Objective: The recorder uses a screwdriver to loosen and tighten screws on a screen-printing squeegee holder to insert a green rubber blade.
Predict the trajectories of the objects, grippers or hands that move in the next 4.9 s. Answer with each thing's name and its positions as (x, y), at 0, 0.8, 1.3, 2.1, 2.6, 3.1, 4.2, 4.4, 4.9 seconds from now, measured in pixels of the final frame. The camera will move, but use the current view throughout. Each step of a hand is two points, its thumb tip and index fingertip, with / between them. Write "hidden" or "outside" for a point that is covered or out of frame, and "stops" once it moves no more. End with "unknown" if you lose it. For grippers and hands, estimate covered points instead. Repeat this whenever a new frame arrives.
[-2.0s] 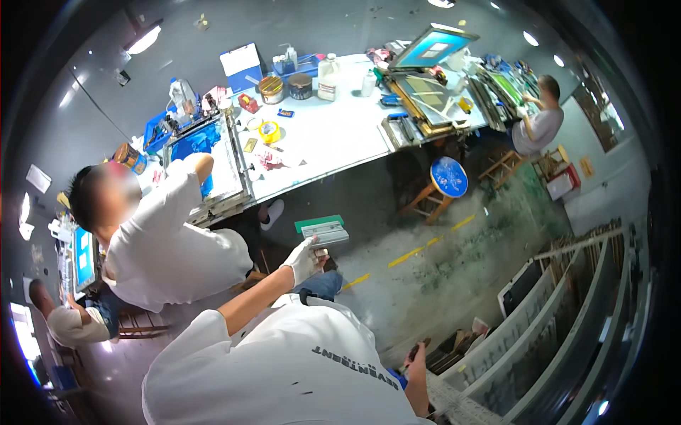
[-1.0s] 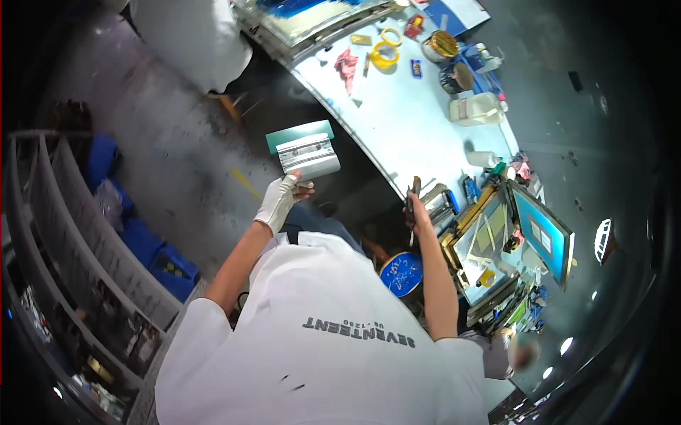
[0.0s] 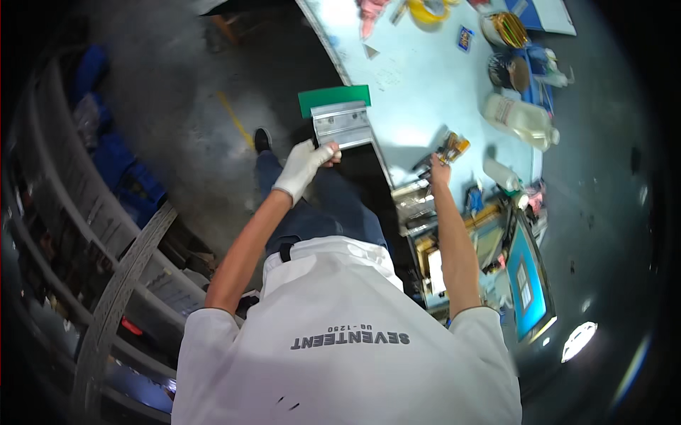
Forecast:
aluminium squeegee with green rubber blade: (339, 117) (381, 105) (381, 105) (381, 105) (381, 105) (381, 105) (315, 114) (276, 111) (206, 161)
screwdriver with dark and amber handle: (439, 155) (401, 172) (340, 170) (331, 119) (371, 115) (381, 63) stops
screwdriver with orange handle: (447, 158) (408, 165) (415, 159) (423, 136) (419, 133) (423, 136) (363, 157) (330, 202) (297, 254)
left hand: (333, 142)/(335, 147) (374, 135)/(367, 141) (324, 131)/(325, 134) (294, 119)/(302, 126) (340, 115)/(346, 117) (360, 77)/(352, 58) (322, 113)/(329, 112) (267, 125)/(278, 112) (205, 182)/(205, 165)
right hand: (431, 151)/(431, 159) (402, 175)/(396, 176) (409, 181)/(401, 177) (415, 140)/(415, 146) (418, 145)/(424, 141) (417, 126)/(425, 127) (338, 158)/(337, 151) (312, 196)/(303, 171) (320, 278)/(325, 232)

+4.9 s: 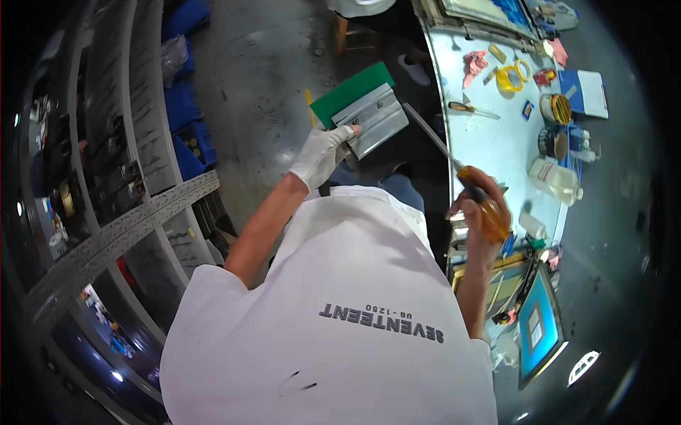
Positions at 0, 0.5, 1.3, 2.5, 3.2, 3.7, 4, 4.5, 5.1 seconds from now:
aluminium squeegee with green rubber blade: (362, 110) (376, 113) (390, 113) (358, 143) (386, 127) (403, 127) (372, 100) (383, 105) (393, 126)
screwdriver with dark and amber handle: (472, 110) (472, 110) (472, 110) (466, 108) (468, 105) (460, 148) (456, 185) (463, 188) (471, 208)
screwdriver with orange handle: (460, 170) (448, 191) (458, 194) (489, 173) stops
left hand: (354, 124)/(354, 114) (371, 132)/(368, 122) (389, 138)/(386, 130) (357, 163)/(347, 153) (369, 144)/(369, 135) (389, 141)/(388, 131) (366, 118)/(363, 106) (383, 134)/(383, 124) (388, 152)/(390, 149)
right hand: (459, 201)/(467, 172) (469, 225)/(464, 195) (496, 212)/(472, 199) (458, 98)/(451, 114) (447, 141)/(439, 140) (452, 177)/(451, 171) (467, 211)/(456, 205) (488, 202)/(460, 224) (491, 221)/(462, 230)

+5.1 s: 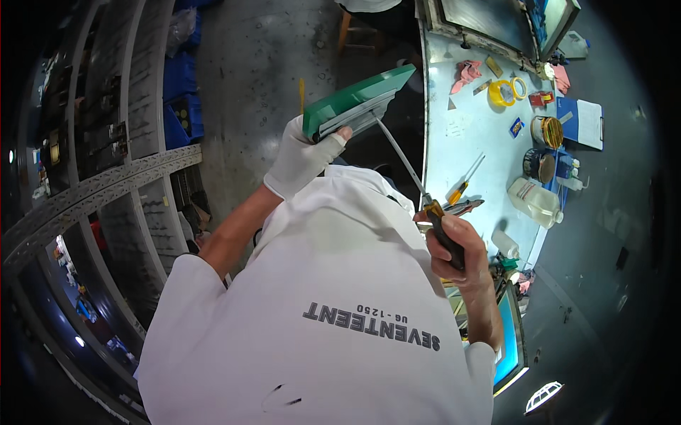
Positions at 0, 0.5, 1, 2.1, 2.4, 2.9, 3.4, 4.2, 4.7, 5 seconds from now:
aluminium squeegee with green rubber blade: (355, 105) (352, 110) (345, 103) (346, 152) (344, 155) (339, 155) (342, 156) stops
screwdriver with dark and amber handle: (427, 198) (420, 201) (423, 188) (412, 212) (409, 213) (417, 208) (413, 218) stops
left hand: (347, 130)/(350, 127) (341, 133)/(345, 130) (337, 130)/(339, 127) (342, 178)/(343, 166) (338, 177)/(339, 167) (335, 175)/(339, 171) (338, 181)/(339, 173) stops
right hand: (449, 216)/(416, 222) (430, 221)/(414, 217) (439, 207)/(424, 194) (430, 230)/(418, 211) (423, 233)/(415, 205) (434, 221)/(421, 205) (431, 230)/(419, 217) unknown

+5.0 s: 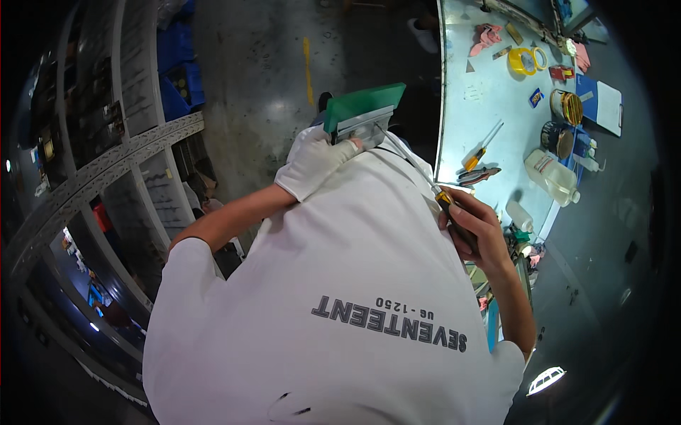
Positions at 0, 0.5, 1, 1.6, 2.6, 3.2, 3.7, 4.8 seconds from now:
screwdriver with dark and amber handle: (437, 191) (435, 194) (431, 189) (443, 183) (447, 179) (446, 183) (444, 184) (439, 194)
right hand: (455, 207)/(440, 190) (447, 214)/(437, 191) (447, 213)/(439, 180) (468, 198)/(451, 179) (465, 197)/(455, 174) (465, 198)/(456, 176) (463, 200)/(454, 178) (462, 212)/(444, 195)

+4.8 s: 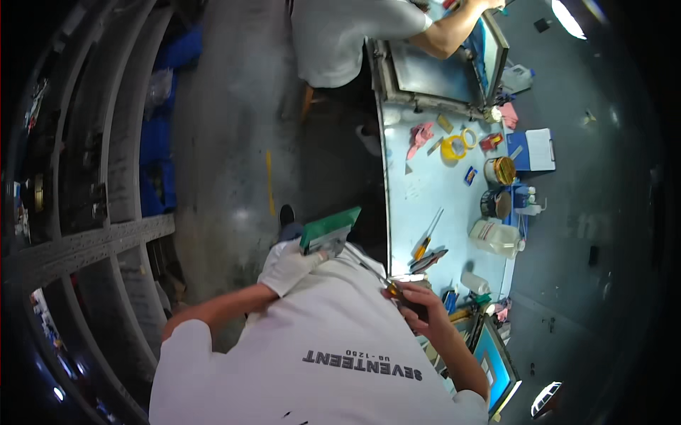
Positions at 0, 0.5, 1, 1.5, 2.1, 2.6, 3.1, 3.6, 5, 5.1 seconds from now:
aluminium squeegee with green rubber blade: (330, 234) (327, 234) (392, 221) (398, 198) (405, 189) (395, 188) (394, 189) (407, 184) stops
screwdriver with dark and amber handle: (388, 286) (381, 289) (437, 280) (428, 265) (435, 255) (450, 243) (447, 243) (450, 243) (433, 238) (434, 238)
left hand: (324, 253)/(323, 243) (321, 253)/(320, 244) (386, 239)/(389, 232) (389, 212)/(387, 212) (402, 199)/(391, 197) (387, 197)/(383, 195) (387, 193)/(384, 189) (401, 190)/(399, 189) (401, 180)/(399, 185) (399, 180)/(395, 184)
right hand: (409, 295)/(393, 285) (400, 297)/(385, 286) (451, 292)/(437, 280) (444, 279)/(430, 268) (440, 273)/(442, 253) (469, 259)/(456, 248) (455, 272)/(463, 252) (469, 260)/(464, 253) (451, 259)/(445, 251) (451, 258)/(445, 249)

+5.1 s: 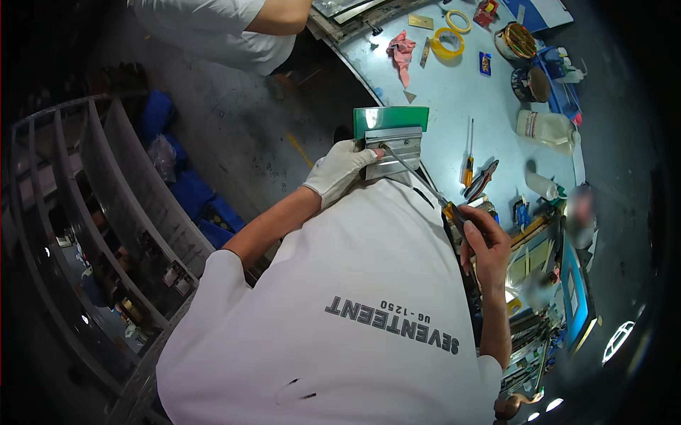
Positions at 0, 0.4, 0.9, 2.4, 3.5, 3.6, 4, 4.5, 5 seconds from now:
aluminium squeegee with green rubber blade: (390, 139) (396, 142) (397, 144) (379, 151) (391, 155) (393, 156) (387, 156) (380, 151) (379, 154)
screwdriver with dark and amber handle: (444, 203) (448, 208) (447, 211) (435, 210) (442, 218) (447, 219) (439, 216) (433, 212) (430, 215)
left hand: (379, 149)/(382, 149) (390, 155)/(389, 163) (389, 160)/(390, 162) (376, 178)/(367, 174) (383, 179)/(378, 175) (383, 182)/(376, 178) (382, 183)/(376, 179) (376, 177)/(370, 179) (373, 178)/(363, 181)
right hand: (469, 224)/(463, 210) (467, 228)/(462, 213) (465, 236)/(461, 218) (450, 231)/(440, 208) (463, 236)/(452, 214) (466, 235)/(454, 214) (458, 234)/(447, 213) (452, 232)/(444, 207) (448, 238)/(435, 211)

